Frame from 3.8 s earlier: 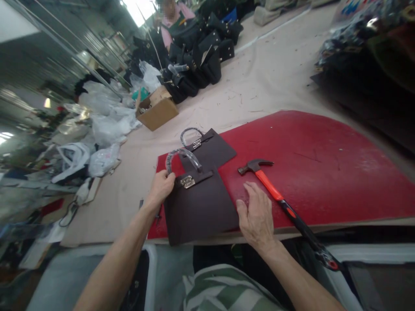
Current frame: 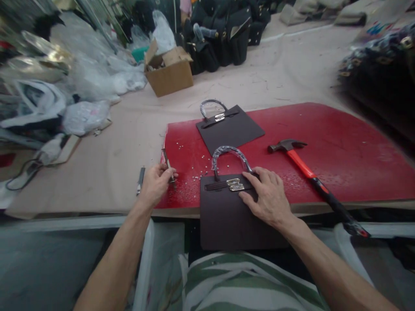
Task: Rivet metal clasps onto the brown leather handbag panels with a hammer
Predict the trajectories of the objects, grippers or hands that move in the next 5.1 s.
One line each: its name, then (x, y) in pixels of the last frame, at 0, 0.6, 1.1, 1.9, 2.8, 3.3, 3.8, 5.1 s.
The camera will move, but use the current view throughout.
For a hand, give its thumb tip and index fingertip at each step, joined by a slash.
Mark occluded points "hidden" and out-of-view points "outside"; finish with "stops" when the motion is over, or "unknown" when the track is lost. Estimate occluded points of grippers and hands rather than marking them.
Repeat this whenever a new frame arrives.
claw hammer with orange and black handle: (311, 177) (311, 177) (311, 177) (311, 177) (311, 177) (311, 174) (311, 185) (337, 185)
pronged metal punch with white band: (168, 166) (171, 181) (187, 184) (194, 188) (198, 185) (204, 182) (206, 180) (210, 177)
left hand: (175, 169)/(173, 170) (181, 182)/(181, 176) (199, 186)/(200, 182) (205, 188)/(206, 184) (206, 186)/(209, 183) (207, 187)/(212, 182) stops
right hand: (242, 191)/(244, 174) (242, 190)/(243, 174) (242, 190)/(244, 174) (242, 191)/(244, 174) (243, 190)/(244, 174) (300, 176)/(306, 171) (297, 179)/(306, 180) (289, 185)/(298, 202)

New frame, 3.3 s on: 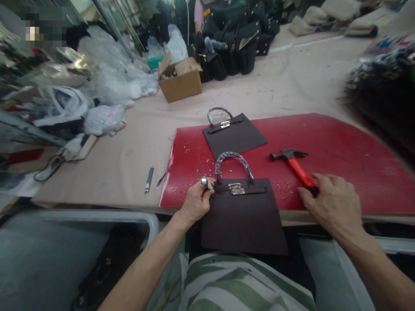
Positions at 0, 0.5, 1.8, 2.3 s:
claw hammer with orange and black handle: (310, 183) (308, 194) (321, 195) (319, 189)
right hand: (298, 184)/(305, 180) (293, 186)/(302, 188) (276, 190)/(285, 205) (308, 180)/(311, 192)

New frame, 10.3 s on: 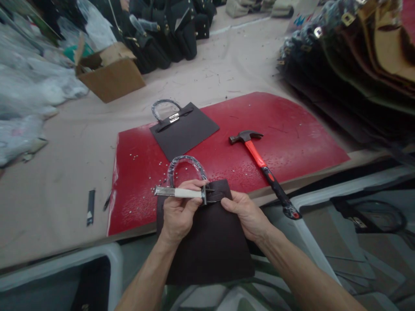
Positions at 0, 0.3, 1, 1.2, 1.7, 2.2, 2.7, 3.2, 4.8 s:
brown leather handbag panel with handle: (202, 230) (203, 230) (197, 240) (195, 242) (191, 245) (191, 244) (191, 240) (195, 240) (201, 233)
pronged metal punch with white band: (183, 193) (186, 192) (189, 195) (184, 194) (180, 191) (184, 189) (185, 189) (187, 186) (211, 191)
left hand: (201, 197)/(201, 192) (203, 197)/(203, 191) (203, 197)/(205, 194) (200, 195)/(202, 191) (199, 195)/(201, 189) (200, 194)/(202, 189) (201, 194)/(203, 190) (201, 193)/(204, 186) (214, 194)/(219, 190)
right hand: (223, 202)/(212, 196) (222, 204)/(213, 198) (215, 213)/(209, 201) (214, 217)/(209, 205) (215, 216)/(209, 205) (212, 224)/(208, 210) (213, 221)/(208, 208) (212, 217)/(211, 207) (261, 172)/(264, 170)

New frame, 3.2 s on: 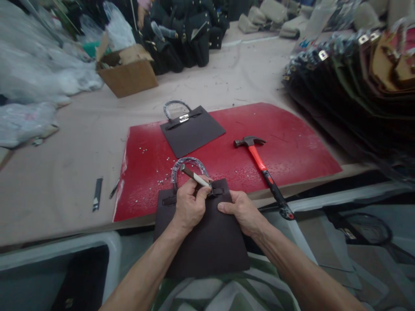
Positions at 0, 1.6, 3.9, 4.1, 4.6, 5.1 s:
brown leather handbag panel with handle: (200, 228) (204, 224) (207, 216) (201, 219) (202, 223) (201, 227)
claw hammer with orange and black handle: (265, 172) (265, 174) (263, 161) stops
pronged metal punch with white band: (198, 178) (217, 184) (187, 167) (135, 169) (126, 175) (120, 177)
left hand: (208, 187)/(211, 182) (218, 190)/(224, 186) (190, 169)/(196, 166) (154, 170)/(156, 171) (126, 180)/(122, 184) (175, 199)/(174, 198)
right hand: (217, 209)/(215, 201) (262, 175)/(265, 173) (217, 189)/(214, 177) (219, 194)/(214, 177) (217, 192)/(213, 180) (218, 190)/(216, 187)

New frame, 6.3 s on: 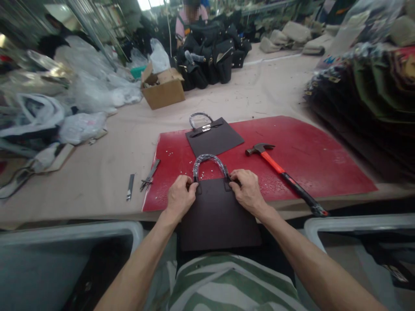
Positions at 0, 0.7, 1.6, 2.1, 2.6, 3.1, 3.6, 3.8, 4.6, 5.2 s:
brown leather handbag panel with handle: (218, 214) (218, 217) (222, 221) (216, 216) (218, 220) (216, 221) (214, 220) (214, 220) (221, 220) (224, 220)
claw hammer with orange and black handle: (283, 174) (283, 174) (283, 174) (283, 174) (283, 174) (283, 174) (283, 174) (283, 174) (283, 174) (283, 188)
flat steel chisel punch: (130, 187) (130, 187) (130, 187) (128, 184) (144, 185) (168, 186) (199, 191) (200, 192) (208, 194) (210, 189)
left hand: (194, 183)/(191, 185) (195, 190)/(193, 191) (159, 191)/(158, 192) (129, 184)/(125, 189) unknown
right hand: (232, 182)/(232, 181) (220, 195)/(219, 178) (218, 198)/(216, 184) (216, 196)/(217, 182) (217, 200)/(217, 184) (216, 201)/(216, 184) (216, 202)/(217, 184) (217, 202)/(217, 184) (232, 196)/(229, 181) (269, 180)/(275, 183)

